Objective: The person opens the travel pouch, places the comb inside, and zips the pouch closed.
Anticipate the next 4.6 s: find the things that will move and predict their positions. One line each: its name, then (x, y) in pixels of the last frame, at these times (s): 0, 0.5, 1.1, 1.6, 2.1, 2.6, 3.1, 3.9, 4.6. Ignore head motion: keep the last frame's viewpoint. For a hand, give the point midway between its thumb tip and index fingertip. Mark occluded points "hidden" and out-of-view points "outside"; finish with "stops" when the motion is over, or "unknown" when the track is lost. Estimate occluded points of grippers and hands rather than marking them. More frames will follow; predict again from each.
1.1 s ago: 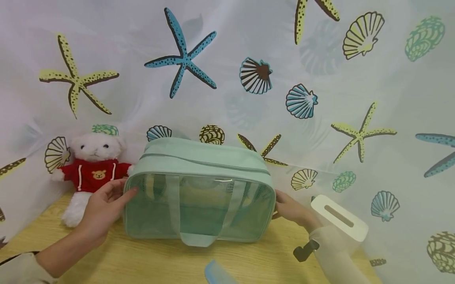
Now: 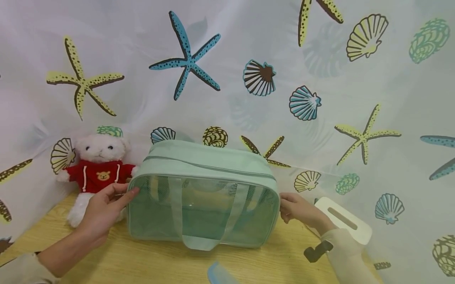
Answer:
right hand: (259, 197) (265, 192) (267, 186) (268, 183) (266, 180) (265, 177) (260, 173) (251, 169) (238, 166)

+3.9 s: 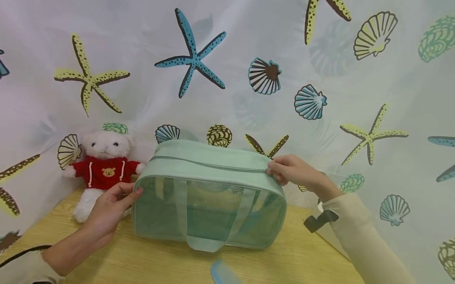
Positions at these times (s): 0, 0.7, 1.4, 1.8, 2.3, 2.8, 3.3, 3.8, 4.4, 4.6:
right hand: (255, 168) (242, 165) (232, 163) (226, 161) (219, 160) (211, 160) (204, 158) (197, 156) (189, 156) (185, 156)

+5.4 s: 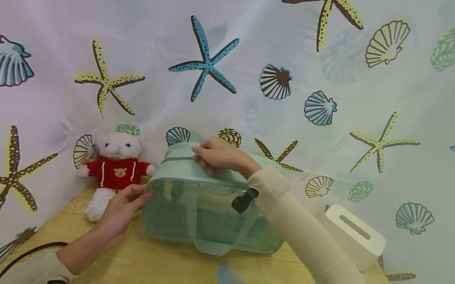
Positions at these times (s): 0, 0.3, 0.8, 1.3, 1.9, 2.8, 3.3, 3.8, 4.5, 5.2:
left hand: (150, 183) (149, 183) (150, 183) (150, 184) (149, 184) (148, 169) (192, 169) stops
right hand: (188, 156) (183, 155) (179, 154) (172, 154) (166, 155) (186, 170) (198, 168) (209, 174) (236, 177) (250, 182)

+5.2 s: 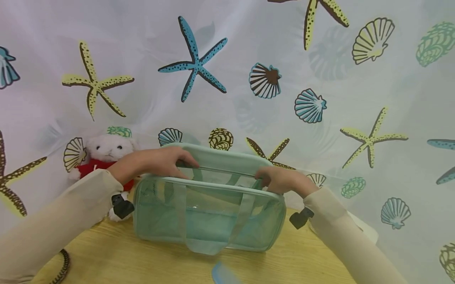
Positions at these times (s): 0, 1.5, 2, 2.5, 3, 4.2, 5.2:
light blue comb: (225, 276) (225, 276) (225, 276) (234, 275) (244, 274) (244, 158) (227, 163)

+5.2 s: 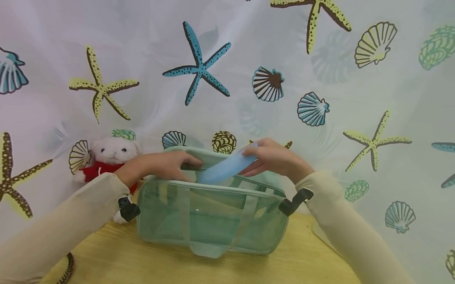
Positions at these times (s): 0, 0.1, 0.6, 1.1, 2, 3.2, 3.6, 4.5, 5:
light blue comb: (230, 166) (228, 167) (214, 175) (205, 185) (204, 197) (209, 210) (212, 224) hidden hidden
right hand: (227, 153) (223, 154) (208, 161) (202, 169) (201, 176) (215, 184) (221, 187) (183, 173) (175, 172)

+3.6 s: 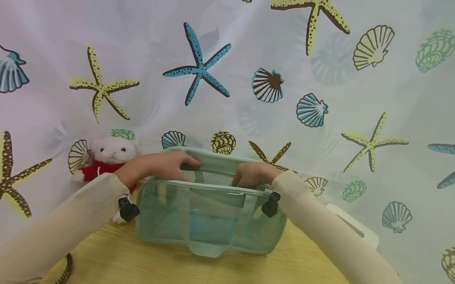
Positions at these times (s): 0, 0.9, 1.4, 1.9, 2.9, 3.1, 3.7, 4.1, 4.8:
left hand: (190, 170) (163, 159) (156, 165) stops
right hand: (221, 186) (183, 173) (175, 172) (168, 166) (167, 162) (169, 164) (180, 164) (190, 164) (198, 168)

